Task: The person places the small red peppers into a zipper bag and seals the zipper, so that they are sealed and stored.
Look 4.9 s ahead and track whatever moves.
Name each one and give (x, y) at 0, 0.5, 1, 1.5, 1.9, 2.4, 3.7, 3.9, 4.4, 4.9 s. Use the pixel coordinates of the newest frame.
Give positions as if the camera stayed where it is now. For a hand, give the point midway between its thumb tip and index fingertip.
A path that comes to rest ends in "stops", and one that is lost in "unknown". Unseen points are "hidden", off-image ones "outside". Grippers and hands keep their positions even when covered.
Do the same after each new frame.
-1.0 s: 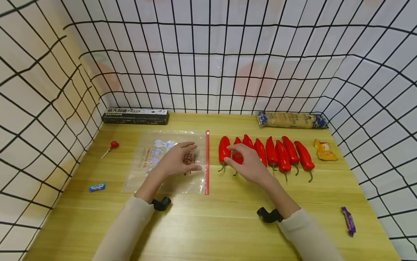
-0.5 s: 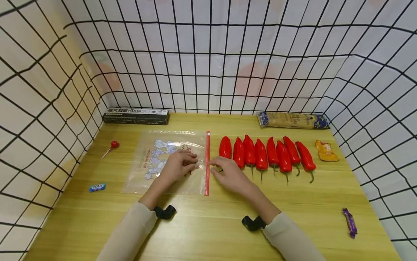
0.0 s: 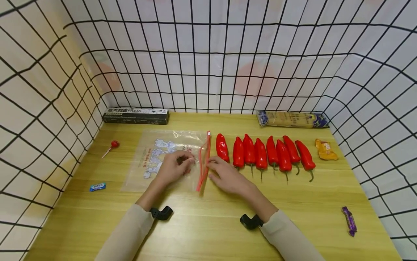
small red pepper: (222, 148) (222, 148) (222, 148) (222, 148) (222, 143) (209, 155) (196, 159) (191, 159) (188, 162) (188, 162)
left hand: (197, 159) (186, 141) (190, 146) (190, 146) (190, 145) (192, 147) stops
right hand: (210, 169) (211, 173) (220, 157) (227, 155) (230, 149) (218, 157) (225, 154) (219, 151) (221, 149) (243, 157)

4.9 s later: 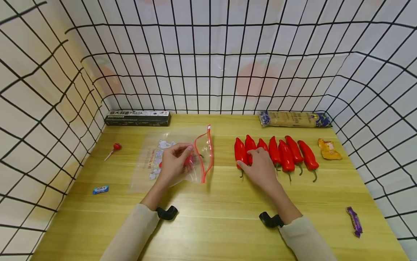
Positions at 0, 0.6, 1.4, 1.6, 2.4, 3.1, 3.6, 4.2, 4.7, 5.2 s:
small red pepper: (240, 152) (231, 156) (206, 151) (201, 150) (199, 152) (180, 145) stops
small red pepper: (250, 145) (250, 145) (250, 145) (250, 145) (250, 145) (250, 145) (250, 145) (250, 151) (243, 150) (217, 153)
right hand: (245, 158) (240, 162) (219, 150) (214, 148) (231, 149) (214, 145) (243, 149) (255, 157) (250, 156) (231, 155)

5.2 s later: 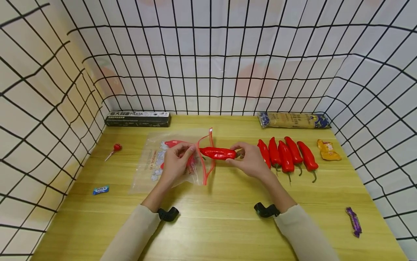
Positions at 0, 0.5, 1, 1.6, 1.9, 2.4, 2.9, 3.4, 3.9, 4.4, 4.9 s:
small red pepper: (218, 153) (203, 154) (203, 162) (194, 166) (189, 169) stops
small red pepper: (264, 152) (264, 152) (264, 152) (264, 152) (264, 152) (264, 152) (264, 155) (257, 157) (227, 154) (203, 155) (199, 155)
right hand: (231, 156) (216, 149) (239, 147) (227, 150) (219, 154) (257, 156) (266, 162) (264, 163) (241, 156) (216, 152) (226, 146)

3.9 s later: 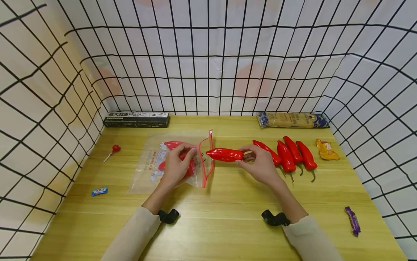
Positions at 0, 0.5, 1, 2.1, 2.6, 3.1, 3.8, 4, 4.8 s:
small red pepper: (225, 154) (201, 156) (198, 155) hidden hidden hidden hidden hidden hidden
small red pepper: (267, 151) (267, 151) (267, 151) (267, 151) (267, 151) (266, 153) (239, 151) (222, 150) (198, 154)
left hand: (199, 149) (200, 149) (200, 149) (197, 145) stops
right hand: (240, 156) (214, 152) (225, 146) (239, 152) (275, 153) (276, 159) (256, 154) (239, 151) (218, 148)

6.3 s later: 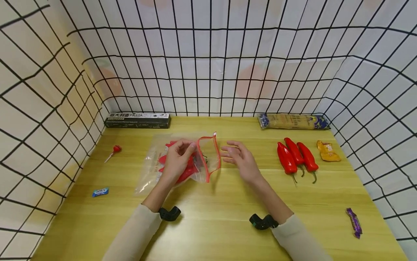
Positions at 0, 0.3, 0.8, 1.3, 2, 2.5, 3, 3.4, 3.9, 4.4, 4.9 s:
small red pepper: (287, 159) (287, 159) (287, 157) (276, 161) (212, 152) (201, 157) (205, 161) (203, 161) (193, 163) hidden hidden
right hand: (231, 145) (266, 150) (291, 163) (283, 165) (227, 151) (213, 155) (237, 152) (234, 155) (224, 154) (280, 153) (299, 157)

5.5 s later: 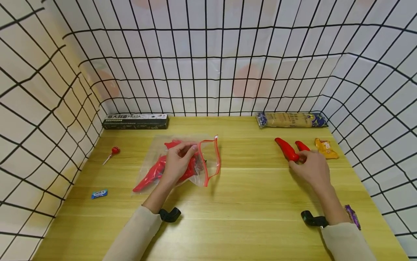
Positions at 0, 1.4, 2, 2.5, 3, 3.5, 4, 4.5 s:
small red pepper: (287, 149) (202, 151) (204, 154) (202, 153) (186, 143) stops
small red pepper: (302, 146) (302, 146) (302, 146) (302, 146) (302, 146) (302, 146) (307, 154) (299, 151)
right hand: (296, 158) (219, 150) (231, 158) (230, 154) (220, 147) (267, 151) (306, 155) (306, 155)

